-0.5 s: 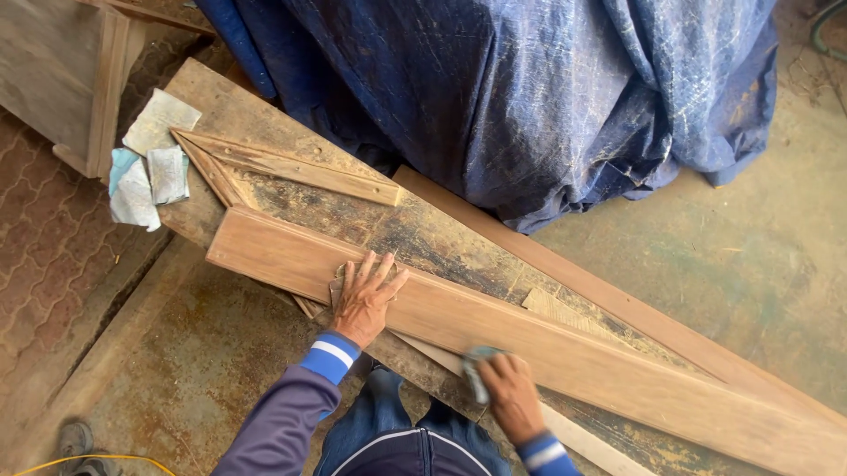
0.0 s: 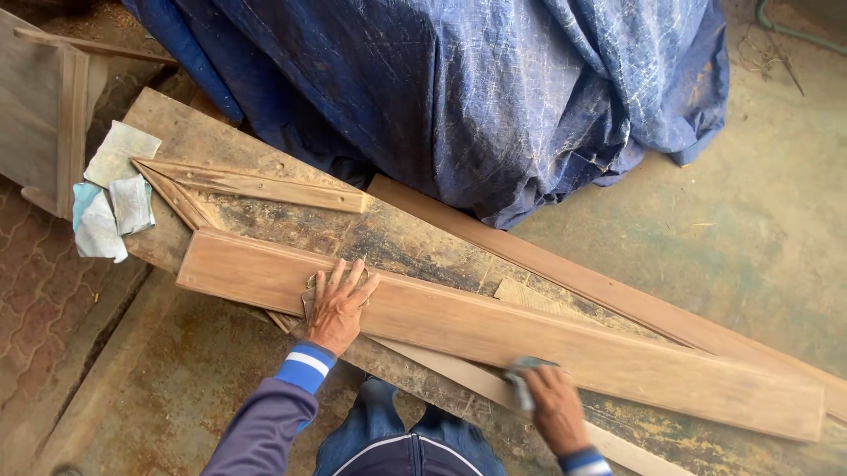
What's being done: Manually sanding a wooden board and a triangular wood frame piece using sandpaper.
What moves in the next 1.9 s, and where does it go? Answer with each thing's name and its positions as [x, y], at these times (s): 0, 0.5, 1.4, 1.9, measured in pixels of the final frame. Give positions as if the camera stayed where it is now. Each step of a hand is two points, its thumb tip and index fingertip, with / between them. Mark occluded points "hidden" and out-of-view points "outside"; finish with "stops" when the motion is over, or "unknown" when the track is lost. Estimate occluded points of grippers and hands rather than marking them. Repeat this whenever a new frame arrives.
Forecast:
folded blue-gray sandpaper: [525, 378] [471, 364] [475, 364] [534, 381]
worn brown sandpaper scrap: [322, 296] [316, 297] [191, 247] [201, 251]
left hand: [358, 300]/[377, 275] [351, 309]/[362, 270] [219, 270]/[242, 246] [221, 275]/[242, 246]
right hand: [531, 385]/[520, 369] [460, 382]/[459, 353] [459, 361]/[469, 355] [509, 368]/[521, 363]

